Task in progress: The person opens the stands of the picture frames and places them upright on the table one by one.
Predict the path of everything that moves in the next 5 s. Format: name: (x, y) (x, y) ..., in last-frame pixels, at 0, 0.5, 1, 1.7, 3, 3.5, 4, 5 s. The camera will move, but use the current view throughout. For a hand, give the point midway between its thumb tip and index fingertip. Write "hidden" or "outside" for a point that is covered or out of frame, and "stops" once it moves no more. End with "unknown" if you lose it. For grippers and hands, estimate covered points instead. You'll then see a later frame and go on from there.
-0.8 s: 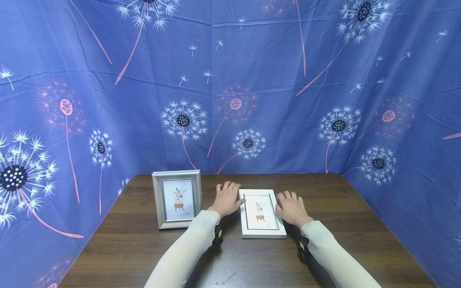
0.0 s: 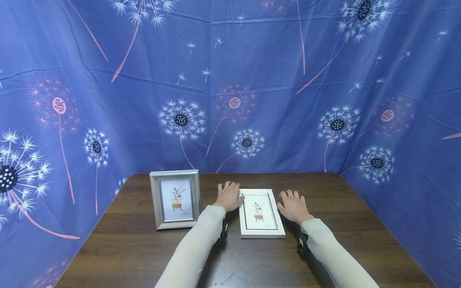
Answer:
white picture frame: (260, 213) (260, 213) (260, 213) (261, 215) (260, 223) (260, 220) (261, 218) (264, 220)
left hand: (246, 192) (248, 193) (249, 193) (248, 195) (250, 201) (249, 197) (252, 192) (257, 193)
right hand: (284, 201) (289, 201) (291, 203) (291, 205) (292, 206) (296, 203) (297, 201) (304, 203)

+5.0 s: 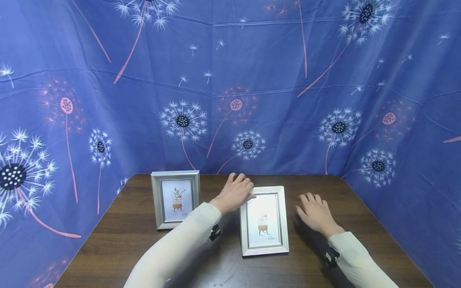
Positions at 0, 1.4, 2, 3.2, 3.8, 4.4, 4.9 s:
white picture frame: (264, 221) (266, 224) (266, 217) (258, 209) stops
left hand: (257, 194) (261, 199) (262, 195) (256, 197) (248, 195) (242, 194) (239, 198)
right hand: (303, 204) (308, 211) (312, 206) (307, 205) (302, 203) (296, 203) (290, 205)

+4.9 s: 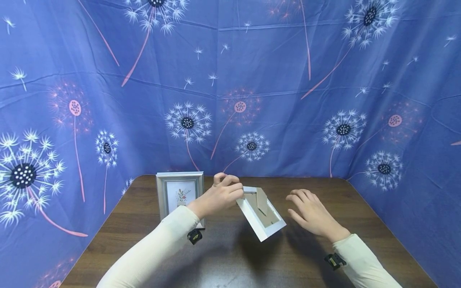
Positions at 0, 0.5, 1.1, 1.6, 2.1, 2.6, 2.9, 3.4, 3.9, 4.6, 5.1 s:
white picture frame: (261, 212) (262, 213) (263, 216) (265, 217) (265, 221) stops
left hand: (243, 198) (243, 201) (244, 202) (245, 203) (248, 207) stops
right hand: (294, 206) (291, 208) (287, 206) (281, 203) (277, 203) (277, 204) (277, 204) (278, 205) (282, 204) (287, 200) (286, 200)

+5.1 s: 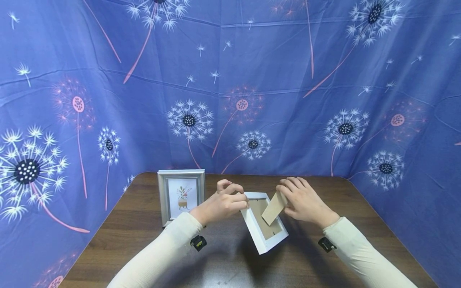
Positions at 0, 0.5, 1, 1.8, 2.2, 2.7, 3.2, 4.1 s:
white picture frame: (264, 221) (264, 220) (262, 218) (260, 214) (258, 211) (256, 209) (254, 208) (250, 208)
left hand: (247, 207) (249, 206) (249, 204) (249, 200) (250, 199) (251, 197) (249, 190) (247, 186)
right hand: (287, 198) (290, 193) (297, 190) (303, 193) (301, 195) (300, 200) (299, 203) (296, 207)

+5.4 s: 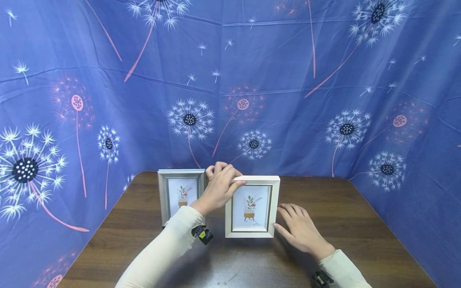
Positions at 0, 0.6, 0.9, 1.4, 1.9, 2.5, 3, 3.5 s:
right hand: (280, 218) (278, 222) (277, 224) (276, 223) (276, 223) (273, 221) stops

